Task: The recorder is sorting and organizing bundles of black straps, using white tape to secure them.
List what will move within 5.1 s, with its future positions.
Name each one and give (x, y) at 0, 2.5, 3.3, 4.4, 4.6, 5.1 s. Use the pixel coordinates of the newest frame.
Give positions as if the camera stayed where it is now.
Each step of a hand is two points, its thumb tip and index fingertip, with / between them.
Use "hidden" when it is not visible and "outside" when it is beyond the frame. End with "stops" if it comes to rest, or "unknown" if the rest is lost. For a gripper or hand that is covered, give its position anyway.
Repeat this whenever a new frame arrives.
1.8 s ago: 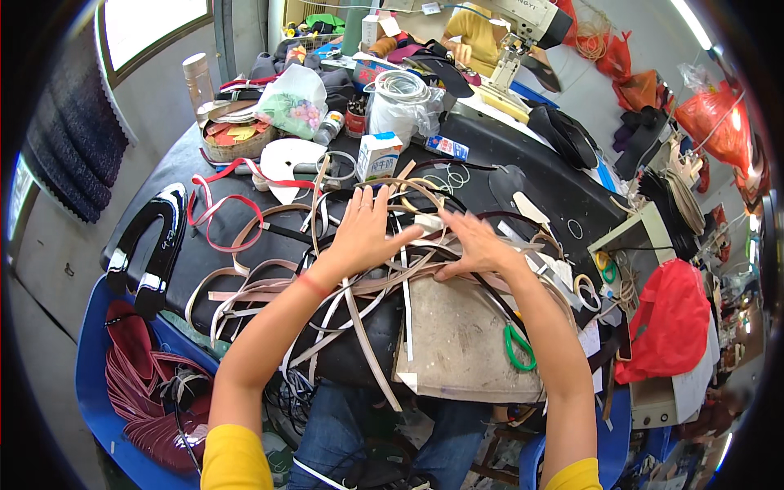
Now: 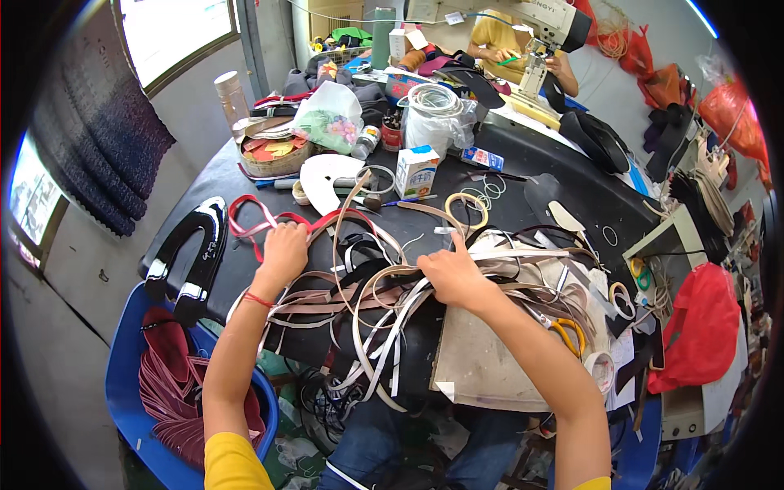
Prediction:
bundle of beige, pink and white straps: (423, 279) hidden outside stops
bunch of long red and white straps: (279, 224) hidden hidden hidden (682, 475) (703, 443)

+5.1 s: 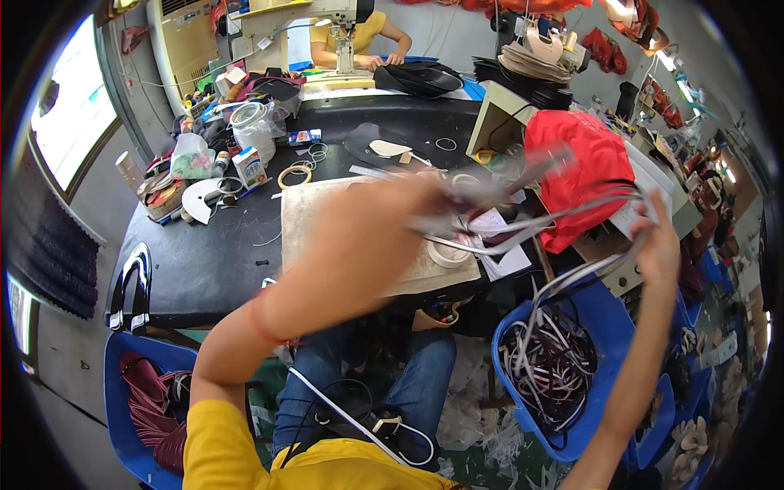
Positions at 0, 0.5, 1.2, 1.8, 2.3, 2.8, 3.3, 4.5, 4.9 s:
bunch of long red and white straps: (539, 220) (525, 262) (451, 347) (535, 305) (463, 342) (477, 305) (450, 334) (520, 349) hidden
left hand: (403, 217)/(432, 198) (423, 286)/(414, 275) (408, 356)/(399, 348) (327, 324)/(327, 319) (443, 336)/(444, 322) (303, 299)/(297, 300) (417, 344)/(404, 334) (272, 399)/(267, 388) (252, 419)/(243, 412)
right hand: (656, 193)/(647, 191) (619, 277)/(604, 248) (546, 312)/(559, 296) (726, 241)/(728, 259) (455, 356)/(460, 315) (664, 300)/(671, 298) (502, 344)/(507, 338) (511, 343)/(515, 331) (617, 294)/(628, 293)

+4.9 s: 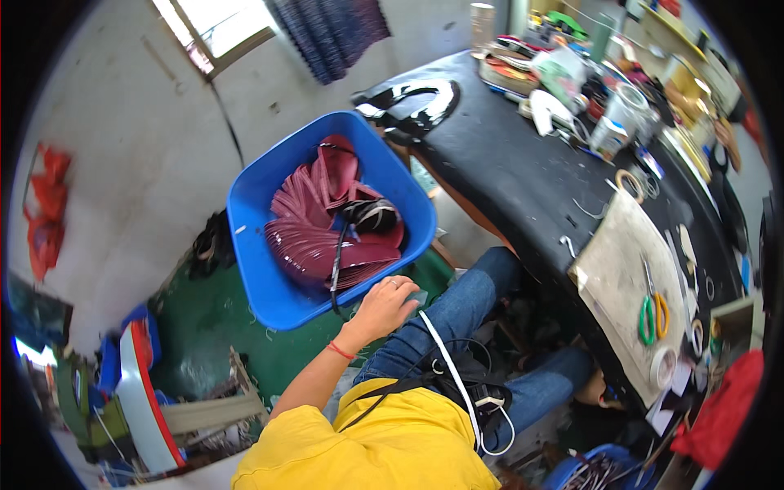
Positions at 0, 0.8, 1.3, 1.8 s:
long black strap: (337, 263) (314, 232) (456, 267) hidden
left hand: (416, 307)/(414, 293) (318, 261)/(328, 251) (296, 173)/(309, 165) (576, 373)/(589, 342)
right hand: outside (374, 301)/(379, 270) (711, 400)/(694, 408) (652, 455)/(654, 442)

